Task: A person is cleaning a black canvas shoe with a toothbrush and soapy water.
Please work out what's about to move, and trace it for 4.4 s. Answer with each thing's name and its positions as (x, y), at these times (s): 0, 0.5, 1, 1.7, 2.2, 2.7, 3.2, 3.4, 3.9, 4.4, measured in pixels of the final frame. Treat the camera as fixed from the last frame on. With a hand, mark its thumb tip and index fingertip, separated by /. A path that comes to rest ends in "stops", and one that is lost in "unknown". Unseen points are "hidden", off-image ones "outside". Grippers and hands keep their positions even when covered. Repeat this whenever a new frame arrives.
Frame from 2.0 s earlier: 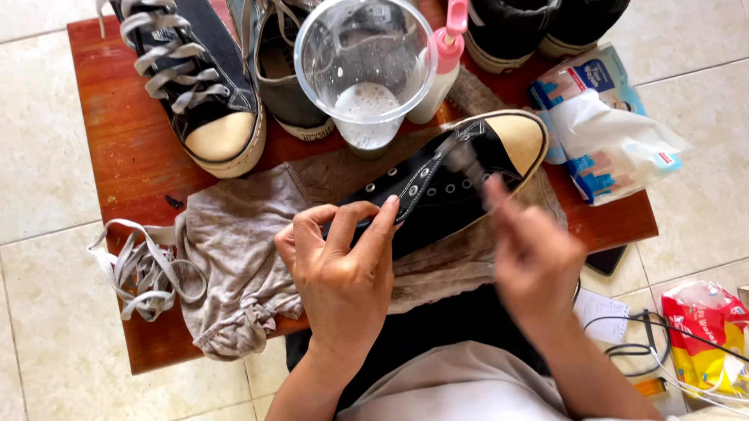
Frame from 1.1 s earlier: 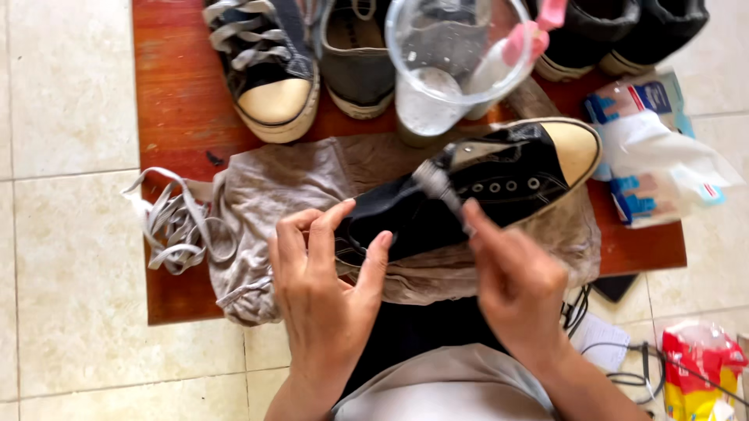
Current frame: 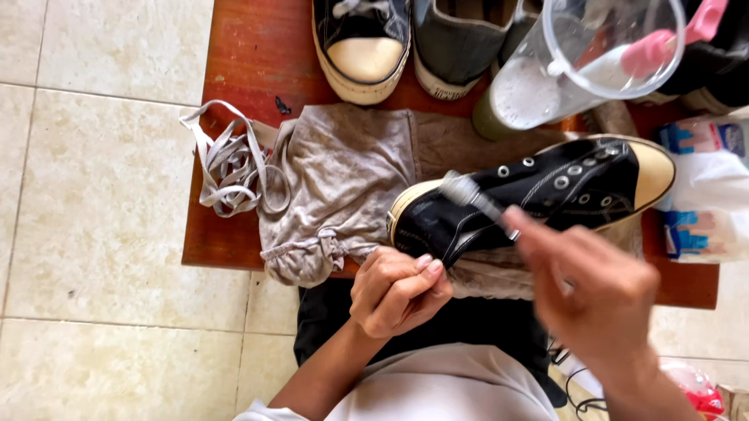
clear plastic toothbrush: (496, 215) (470, 241) (448, 254) (459, 240) (456, 267) (471, 260) (471, 265) (484, 247) (485, 254) (476, 267)
right hand: (529, 240)/(514, 215) (519, 273)/(489, 242) (486, 271)/(462, 250) (498, 268)/(476, 239) (492, 285)/(468, 260) (507, 280)/(493, 255) (503, 284)/(485, 264) (516, 270)/(504, 248) (499, 274)/(504, 284) (493, 282)/(494, 284)

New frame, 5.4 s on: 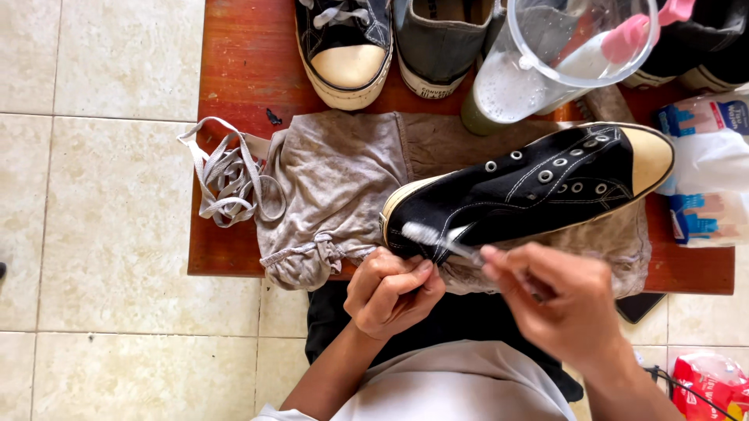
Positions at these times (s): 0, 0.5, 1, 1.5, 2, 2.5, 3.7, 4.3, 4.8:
clear plastic toothbrush: (470, 254) (477, 256) (470, 257) (485, 277) (492, 282) (470, 258) (464, 273) (486, 246) (715, 94)
left hand: (431, 262)/(425, 273) (430, 262)/(423, 273) (430, 261)/(425, 271) (433, 264)/(423, 277) (433, 263)/(426, 275) (429, 262)/(426, 275) (429, 243)/(417, 264) (433, 261)/(426, 271) (433, 242)/(427, 262)
right hand: (485, 273)/(489, 273) (494, 275)/(501, 278) (494, 270)/(487, 271) (514, 288)/(508, 284) (520, 292)/(516, 291) (492, 270)/(487, 273) (480, 295)/(482, 298) (503, 267)/(516, 286) (736, 137)/(745, 90)

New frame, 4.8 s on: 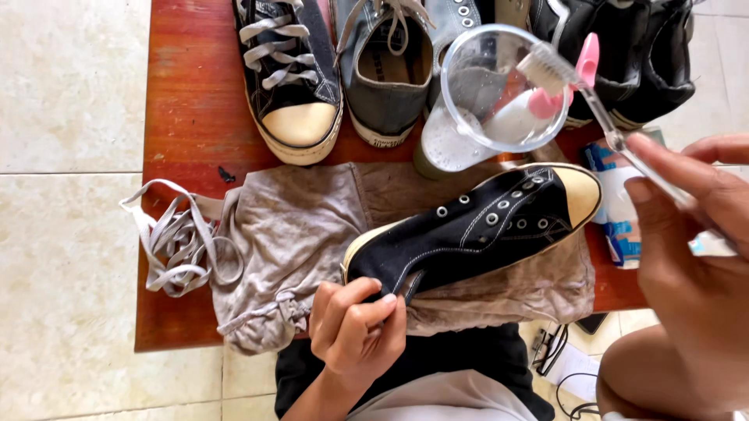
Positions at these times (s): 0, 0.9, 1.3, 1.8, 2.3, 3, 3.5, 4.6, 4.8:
unlaced black canvas shoe: (470, 229) (483, 241) (485, 248) (486, 249) (486, 249) (475, 237) (479, 235) (489, 243) (486, 240)
clear plastic toothbrush: (620, 143) (519, 84) (536, 80) (579, 133) (598, 180) (562, 175) (465, 275) (446, 288) (418, 327)
left hand: (395, 287)/(390, 308) (402, 322)/(398, 335) (403, 327)/(397, 340) (405, 328)/(397, 340) (404, 325)/(397, 338) (392, 293)/(402, 304) (387, 296)/(388, 311) (399, 314)/(398, 324) (401, 317)/(395, 335)
right hand: (642, 179)/(643, 140) (490, 88)/(508, 40) (500, 78)/(519, 71) (613, 134)/(609, 122) (626, 222)/(625, 233) (593, 203)/(612, 195) (489, 307)/(485, 290) (480, 318)/(457, 303) (458, 340)/(432, 328)

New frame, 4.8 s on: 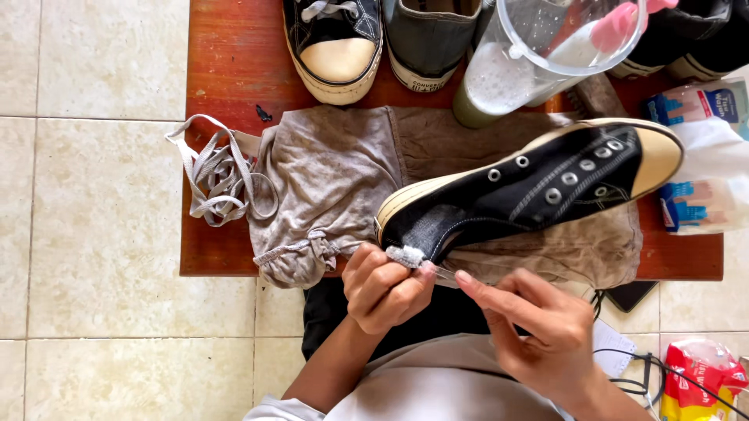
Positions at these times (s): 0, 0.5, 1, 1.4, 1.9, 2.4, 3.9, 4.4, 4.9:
clear plastic toothbrush: (447, 275) (441, 255) (447, 263) (490, 233) (489, 226) (492, 216) (435, 274) (472, 247) (511, 242)
right hand: (487, 291)/(462, 275) (484, 280)/(457, 261) (483, 291)/(464, 269) (521, 268)/(505, 251) (518, 253)/(505, 241) (517, 247)/(506, 231) (462, 302)/(448, 286) (495, 287)/(487, 272) (518, 270)/(525, 254)

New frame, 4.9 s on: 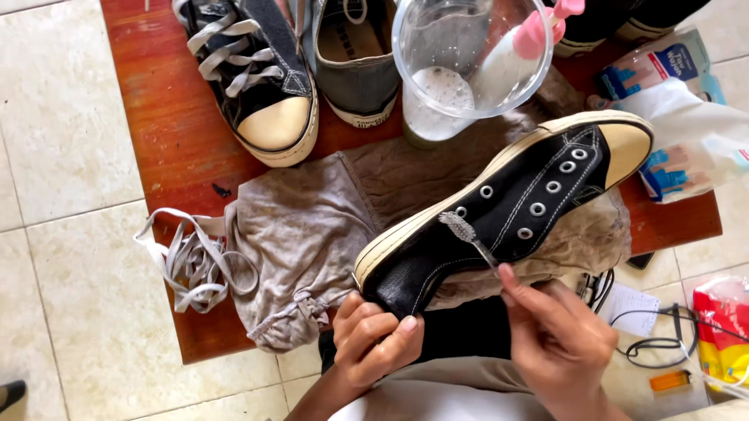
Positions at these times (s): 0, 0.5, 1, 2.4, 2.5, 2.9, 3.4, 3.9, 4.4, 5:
unlaced black canvas shoe: (501, 205) (506, 222) (512, 225) (503, 225) (491, 215) (493, 211) (485, 198) (483, 206) (510, 223) (512, 224)
clear plastic toothbrush: (491, 261) (455, 274) (438, 300) (466, 269) (479, 263) (477, 272) (489, 215) (510, 204) (531, 248) (645, 88)
left hand: (409, 307)/(415, 322) (411, 316)/(411, 330) (415, 320)/(417, 330) (416, 315)/(416, 320) (410, 308)/(414, 318) (411, 301)/(414, 313) (407, 285)/(410, 298) (487, 344)/(443, 256) (387, 277)/(430, 243) (413, 251)/(448, 253)
right hand: (505, 286)/(507, 272) (494, 300)/(472, 287) (474, 324)/(453, 316) (486, 293)/(492, 296) (496, 293)/(501, 295) (505, 305)/(501, 292) (493, 234)/(499, 201) (493, 215)/(511, 216) (509, 255)/(534, 250) (678, 109)/(705, 85)

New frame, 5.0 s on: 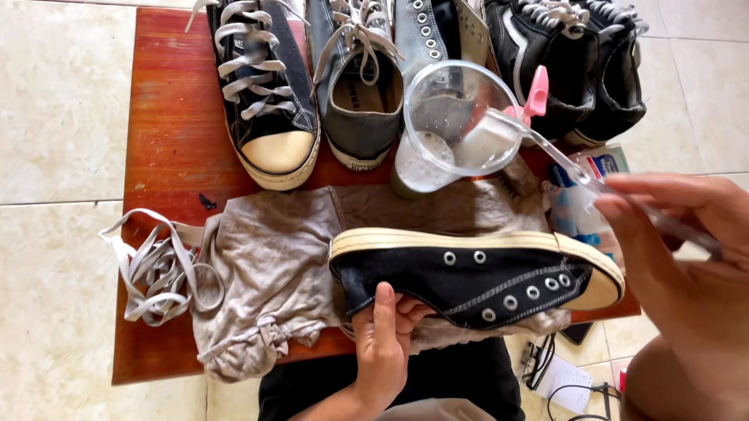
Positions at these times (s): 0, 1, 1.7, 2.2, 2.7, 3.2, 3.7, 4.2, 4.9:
unlaced black canvas shoe: (474, 276) (477, 290) (471, 290) (451, 289) (449, 269) (445, 254) stops
clear plastic toothbrush: (583, 178) (487, 126) (556, 188) (559, 180) (536, 182) (417, 317) (473, 282) (437, 295) (443, 289)
left hand: (382, 290)/(414, 296) (386, 301)/(420, 303) (388, 312)/(420, 293) (368, 310)/(393, 314) (357, 306)/(400, 303) (363, 303)/(408, 296) (370, 307)/(412, 298) (368, 309)/(407, 300) (372, 314)/(418, 298)
right hand: (605, 197)/(623, 183) (455, 145)/(454, 139) (568, 202)/(592, 183) (565, 190)/(592, 170) (546, 201)/(548, 179) (438, 348)/(436, 328) (484, 315)/(491, 299) (474, 333)/(456, 312) (470, 331)/(457, 311)

